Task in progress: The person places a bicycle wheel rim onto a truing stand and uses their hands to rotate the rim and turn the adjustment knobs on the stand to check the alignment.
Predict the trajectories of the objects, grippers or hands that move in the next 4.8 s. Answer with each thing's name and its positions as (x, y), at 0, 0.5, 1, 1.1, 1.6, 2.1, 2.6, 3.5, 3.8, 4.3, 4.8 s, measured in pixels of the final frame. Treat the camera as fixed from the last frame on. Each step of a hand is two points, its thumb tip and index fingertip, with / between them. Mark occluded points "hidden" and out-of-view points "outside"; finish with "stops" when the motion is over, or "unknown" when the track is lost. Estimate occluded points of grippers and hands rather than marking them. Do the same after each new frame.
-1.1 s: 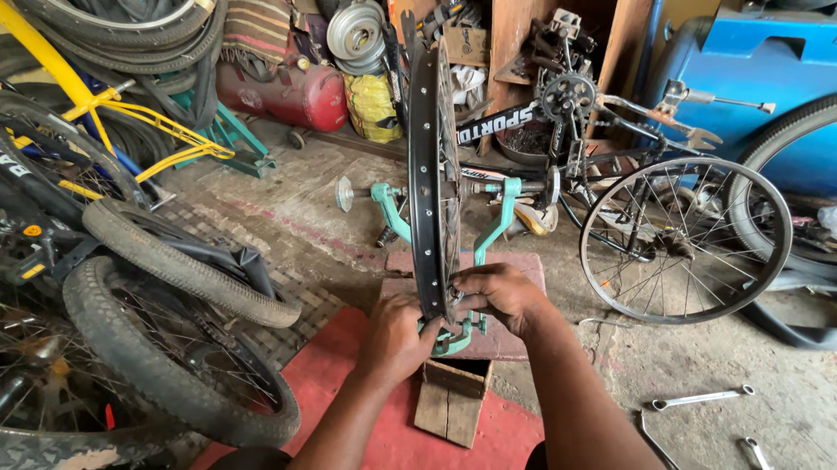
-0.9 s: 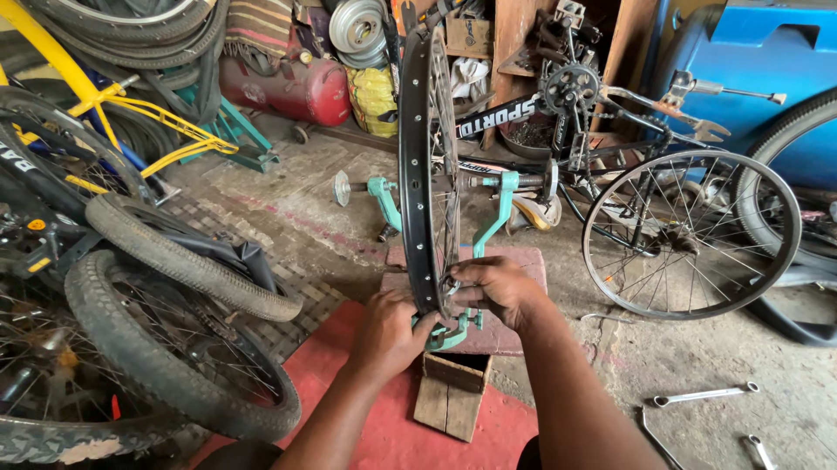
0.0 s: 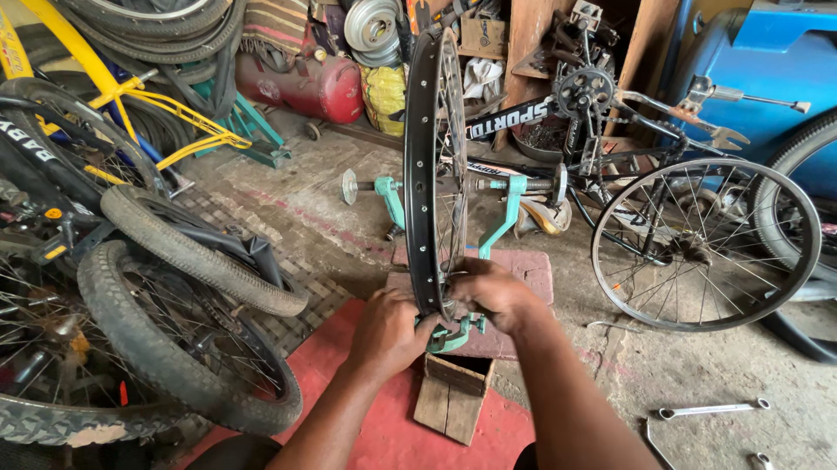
small metal spoke wrench: (449, 292) (470, 272) (453, 295) (451, 295) (458, 282) (465, 270) (470, 270) (479, 271) (461, 280) (458, 295) (456, 296)
left hand: (437, 318)/(435, 313) (435, 304)/(430, 304) (437, 317)/(431, 313) (438, 318)/(432, 315) (439, 318)/(435, 313) (435, 313)/(431, 309) (435, 311)/(432, 307) (440, 310)/(434, 296) (439, 308)/(437, 305) (438, 312)/(435, 313) (439, 312)/(438, 316)
right hand: (451, 295)/(443, 274) (474, 272)/(475, 259) (459, 286)/(450, 272) (454, 286)/(451, 275) (450, 296)/(453, 284) (471, 273)/(466, 259) (453, 287)/(454, 281) (484, 263)/(487, 252) (470, 273)/(463, 261) (450, 275)/(457, 279) (452, 278)/(451, 271)

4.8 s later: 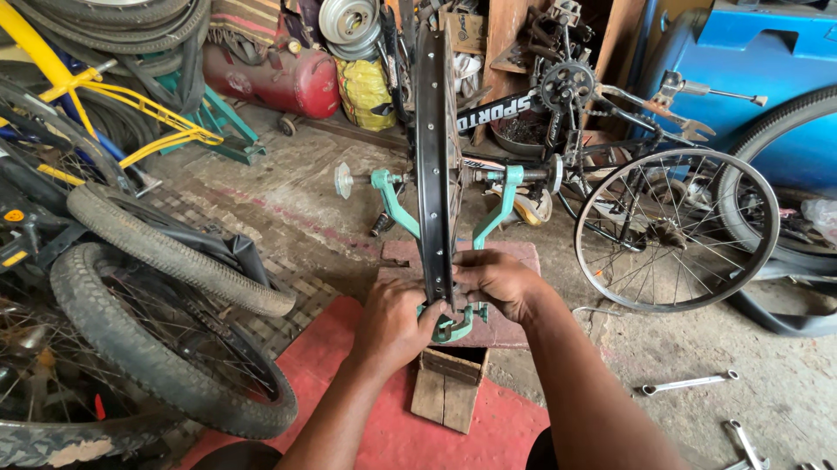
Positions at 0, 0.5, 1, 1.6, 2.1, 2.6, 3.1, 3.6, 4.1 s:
left hand: (444, 305)/(443, 309) (440, 309)/(435, 305) (438, 309)/(433, 307) (423, 231)/(415, 227) (406, 308)/(402, 284) (397, 308)/(395, 295) (402, 309)/(402, 291) (425, 266)/(416, 256) (415, 289)/(415, 276)
right hand: (452, 270)/(449, 264) (461, 277)/(457, 271) (450, 286)/(448, 281) (493, 273)/(489, 266) (501, 299)/(497, 284) (499, 298)/(495, 284) (498, 297)/(494, 283) (494, 296)/(494, 284) (489, 297)/(486, 288)

